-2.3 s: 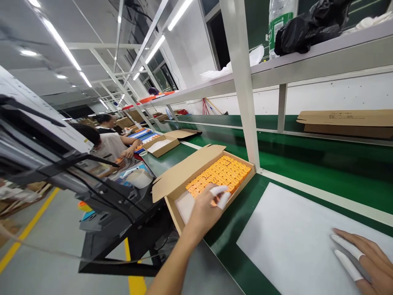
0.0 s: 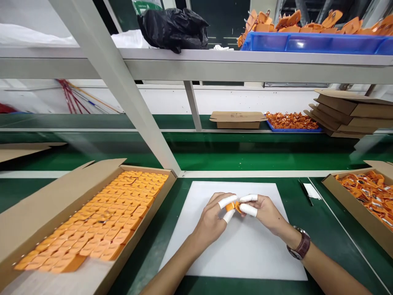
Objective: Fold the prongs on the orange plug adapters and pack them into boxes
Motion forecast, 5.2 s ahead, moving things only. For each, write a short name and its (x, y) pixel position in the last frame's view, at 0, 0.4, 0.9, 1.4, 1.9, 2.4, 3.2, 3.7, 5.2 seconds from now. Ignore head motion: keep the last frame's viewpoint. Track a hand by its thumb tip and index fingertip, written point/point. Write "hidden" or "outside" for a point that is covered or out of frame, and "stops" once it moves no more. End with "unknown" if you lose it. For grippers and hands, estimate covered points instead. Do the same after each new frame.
orange plug adapter: (235, 206) (233, 203) (235, 198) (238, 198) (240, 195) (241, 193) (235, 196) (199, 207) hidden
left hand: (231, 208)/(238, 197) (235, 209)/(234, 202) (237, 212)/(237, 201) (239, 215)/(241, 204) (239, 217)/(245, 206) (238, 214)/(243, 204) (228, 208)/(229, 198) (210, 212)/(210, 196) (57, 252)/(46, 245)
right hand: (240, 208)/(238, 203) (244, 211)/(239, 205) (245, 214)/(238, 200) (242, 215)/(237, 205) (241, 216)/(236, 206) (243, 215)/(236, 203) (246, 212)/(238, 206) (251, 214)/(248, 217) (250, 215)/(241, 210)

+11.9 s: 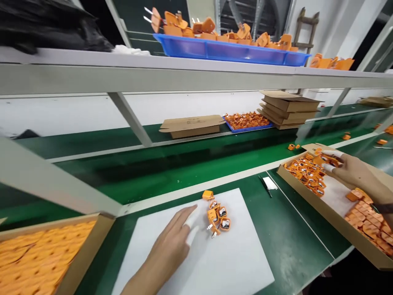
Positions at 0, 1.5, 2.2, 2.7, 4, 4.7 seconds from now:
handful of orange plug adapters: (327, 160) (215, 192) (219, 193) stops
orange plug adapter: hidden (199, 209) (199, 209) (194, 210) (179, 256) (182, 253)
left hand: (176, 240)/(186, 243) (197, 217)/(200, 202) (197, 218)/(200, 201) (191, 217)/(194, 200) (183, 260)/(187, 248) (186, 255)/(188, 243)
right hand: (319, 164)/(316, 155) (213, 185)/(212, 187) (226, 188)/(215, 186) (223, 219)/(210, 205) (193, 264)/(174, 260) (198, 256)/(180, 248)

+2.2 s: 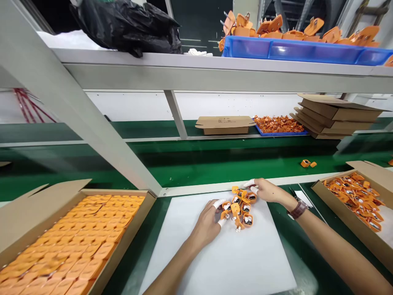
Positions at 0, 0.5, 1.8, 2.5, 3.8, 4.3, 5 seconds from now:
orange plug adapter: (226, 208) (222, 208) (214, 252) (213, 248) (214, 257) (214, 253) (215, 252)
left hand: (224, 216)/(228, 200) (219, 213)/(223, 198) (215, 257)/(220, 246) (217, 252)/(218, 240) (215, 269)/(221, 243) (217, 264)/(220, 241) (217, 264)/(218, 238)
right hand: (254, 193)/(242, 188) (255, 226)/(244, 208) (227, 265)/(213, 256) (228, 257)/(216, 244) (217, 262)/(212, 247) (218, 260)/(211, 244) (216, 255)/(214, 237)

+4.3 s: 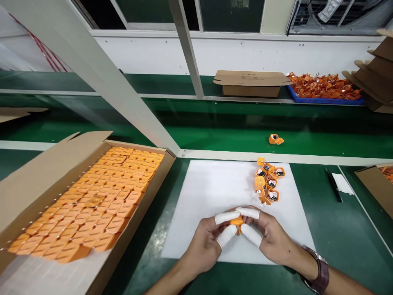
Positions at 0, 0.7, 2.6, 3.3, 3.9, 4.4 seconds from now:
orange plug adapter: (275, 139) (275, 139) (275, 139) (252, 182) (223, 237) (239, 235)
left hand: (242, 233)/(244, 212) (240, 233)/(242, 209) (172, 208)/(175, 188) unknown

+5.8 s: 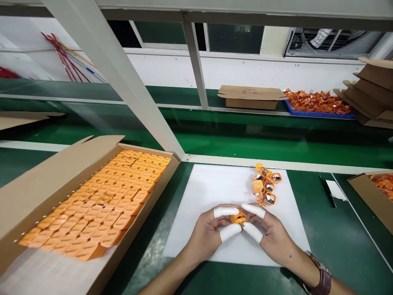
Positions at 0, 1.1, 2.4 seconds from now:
orange plug adapter: (238, 218) (240, 209) (243, 216)
right hand: (245, 226)/(241, 205) (240, 224)/(236, 213) (240, 227)/(237, 212)

